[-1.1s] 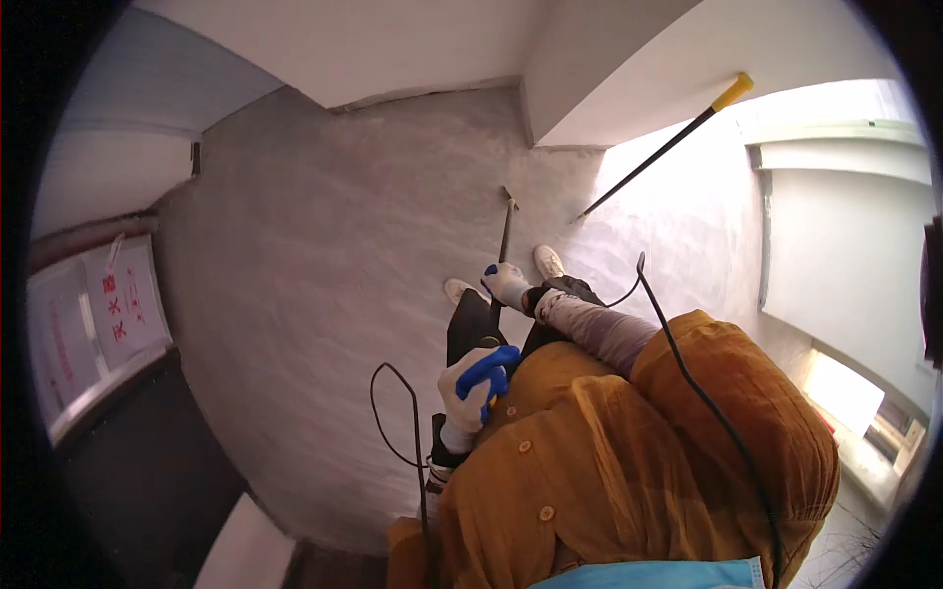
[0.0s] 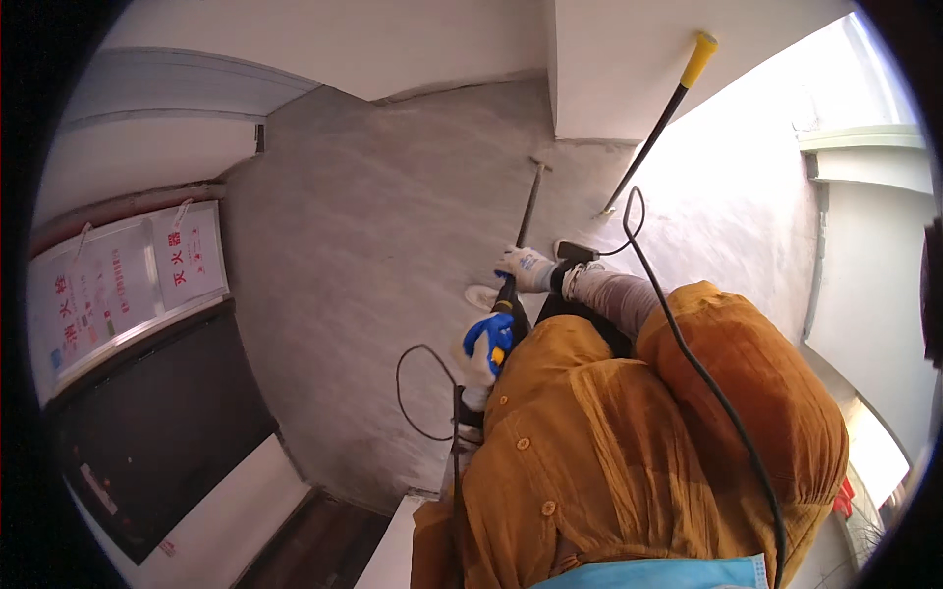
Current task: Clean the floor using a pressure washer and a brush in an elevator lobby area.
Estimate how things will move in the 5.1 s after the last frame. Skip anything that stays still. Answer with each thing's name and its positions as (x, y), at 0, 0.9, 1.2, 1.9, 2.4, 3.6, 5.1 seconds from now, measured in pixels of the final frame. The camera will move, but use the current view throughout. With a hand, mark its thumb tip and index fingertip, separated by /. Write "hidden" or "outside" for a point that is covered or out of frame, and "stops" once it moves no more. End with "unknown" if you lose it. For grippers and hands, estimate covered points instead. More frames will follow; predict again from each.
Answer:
long black-handled floor scraper with yellow grip: (520, 243) (520, 247) (523, 235) (547, 245) (561, 248) (595, 257) (578, 297)
left hand: (492, 331)/(502, 322) (486, 318)/(502, 319) (504, 311)/(510, 312) (529, 317)/(543, 322) (558, 326)/(570, 327) (617, 341)/(624, 335) (591, 385)/(603, 382)
right hand: (512, 287)/(502, 276) (517, 280)/(511, 276) (516, 271)/(513, 266) (546, 282)/(540, 278) (567, 288)/(554, 282) (606, 292)/(599, 285) (592, 327)/(582, 321)

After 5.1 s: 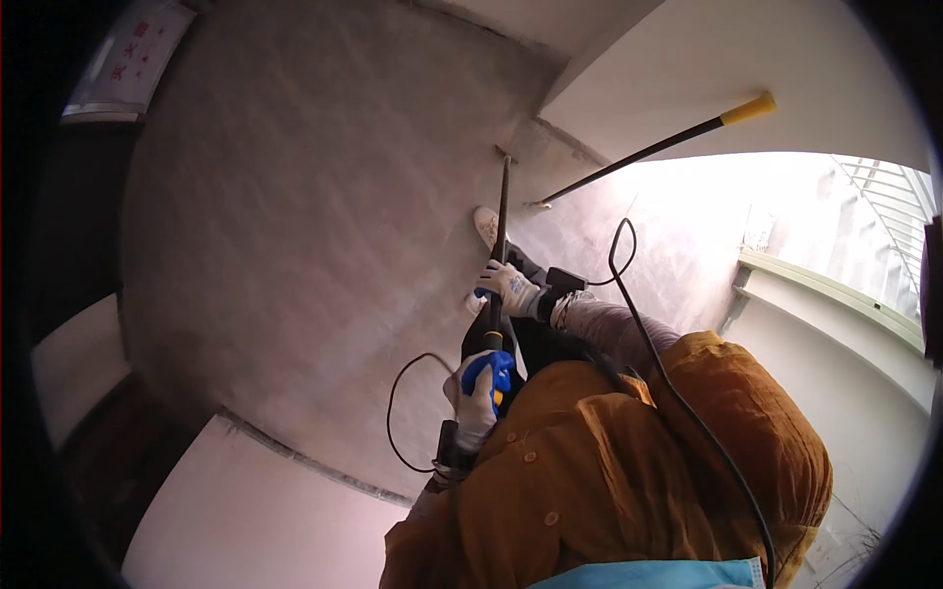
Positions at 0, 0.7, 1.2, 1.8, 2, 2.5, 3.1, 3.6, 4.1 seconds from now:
long black-handled floor scraper with yellow grip: (500, 253) (488, 211) (483, 190) (489, 174) (493, 132) (495, 111) (500, 131) (469, 134) (438, 120)
left hand: (487, 352)/(500, 355) (476, 315)/(490, 314) (468, 286)/(475, 285) (465, 257)/(481, 268) (473, 199)/(483, 205) (473, 156)/(483, 165) (467, 178)/(482, 190) (443, 175)/(451, 179) (394, 154)/(414, 171)
right hand: (489, 298)/(481, 287) (480, 269)/(473, 256) (476, 243)/(464, 229) (480, 236)/(467, 220) (478, 196)/(466, 181) (473, 172)/(465, 159) (474, 188)/(466, 175) (450, 191)/(441, 174) (424, 189)/(415, 170)

